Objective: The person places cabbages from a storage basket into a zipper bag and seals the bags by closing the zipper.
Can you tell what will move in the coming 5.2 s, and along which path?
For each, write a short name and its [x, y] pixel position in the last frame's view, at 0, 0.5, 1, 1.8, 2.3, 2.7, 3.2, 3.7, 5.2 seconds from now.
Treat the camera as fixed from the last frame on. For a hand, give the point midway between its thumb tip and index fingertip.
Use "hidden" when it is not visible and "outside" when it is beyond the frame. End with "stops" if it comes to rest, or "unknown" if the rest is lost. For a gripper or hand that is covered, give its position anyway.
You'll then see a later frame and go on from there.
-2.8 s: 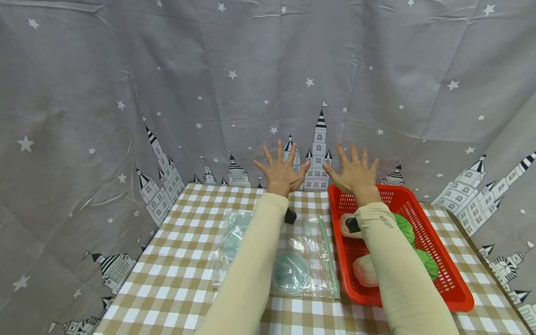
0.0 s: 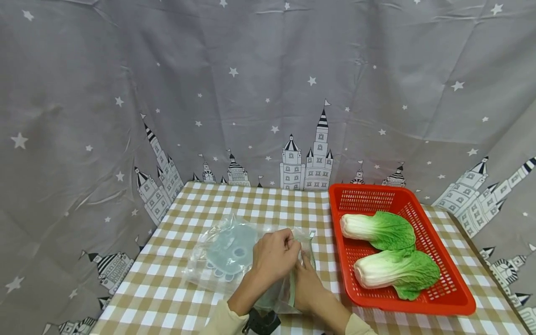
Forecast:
clear plastic zipper bag: [250, 263] [251, 258] [249, 257] [249, 256] [249, 257] [249, 258] [255, 258] [261, 259] [255, 254]
green and white napa cabbage: [397, 271] [397, 271] [391, 270] [388, 267] [385, 248] [351, 255] [320, 262] [303, 266] [287, 262]
left hand: [281, 246] [280, 239] [280, 238] [280, 239] [280, 239] [282, 240] [288, 241] [294, 244] [281, 233]
right hand: [278, 277] [308, 262] [367, 269] [367, 263] [366, 249] [329, 253] [302, 257] [299, 258] [300, 240]

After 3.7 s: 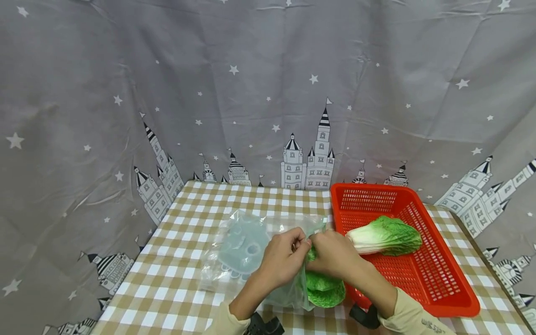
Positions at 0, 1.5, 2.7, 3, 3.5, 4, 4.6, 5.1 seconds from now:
clear plastic zipper bag: [262, 260] [256, 255] [290, 231] [297, 228] [292, 234] [289, 248] [302, 250] [309, 251]
green and white napa cabbage: [306, 268] [290, 263] [315, 237] [296, 221] [280, 237] [263, 260] [275, 257] [282, 256]
left hand: [296, 245] [283, 234] [244, 197] [244, 190] [239, 185] [271, 188] [298, 190] [310, 193]
right hand: [301, 259] [302, 240] [336, 213] [341, 204] [339, 198] [339, 215] [354, 241] [358, 233]

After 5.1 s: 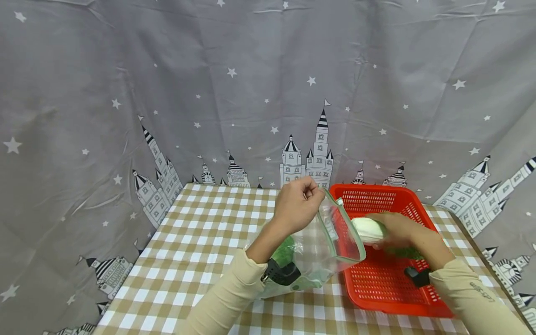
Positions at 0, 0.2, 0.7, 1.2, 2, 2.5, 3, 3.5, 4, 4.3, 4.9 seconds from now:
clear plastic zipper bag: [308, 253] [309, 253] [311, 255] [307, 256] [301, 257] [299, 253] [296, 253] [289, 248] [296, 237] stops
green and white napa cabbage: [387, 234] [393, 219] [377, 225] [346, 240] [334, 245] [335, 241] [336, 244] [329, 236] [311, 225] [306, 233] [307, 238]
left hand: [309, 195] [311, 195] [313, 197] [314, 197] [315, 201] [308, 200] [300, 199] [276, 190] [249, 180] [248, 191] [288, 160]
right hand: [357, 234] [364, 217] [349, 229] [330, 242] [317, 255] [343, 220] unknown

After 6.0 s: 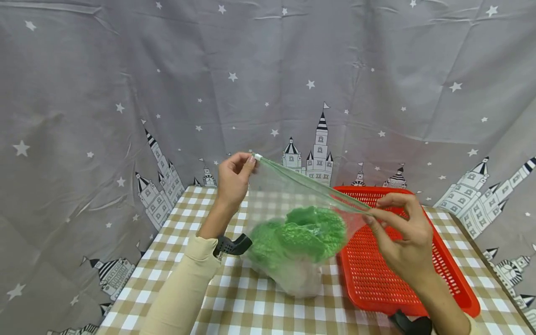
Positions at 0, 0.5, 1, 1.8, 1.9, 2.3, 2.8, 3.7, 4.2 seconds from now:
clear plastic zipper bag: [297, 231] [306, 236] [304, 237] [300, 238] [300, 238] [298, 240] [294, 242] [297, 239] [289, 238]
green and white napa cabbage: [283, 256] [296, 260] [293, 262] [288, 264] [288, 264] [291, 267] [290, 266] [289, 263] [272, 260]
green and white napa cabbage: [312, 235] [323, 232] [319, 232] [317, 227] [317, 227] [313, 232] [309, 231] [315, 233] [305, 236]
left hand: [249, 162] [234, 185] [239, 190] [242, 194] [242, 194] [237, 193] [227, 191] [220, 189] [205, 193]
right hand: [352, 217] [369, 190] [310, 189] [246, 198] [247, 198] [263, 200] [295, 197] [330, 197] [351, 209]

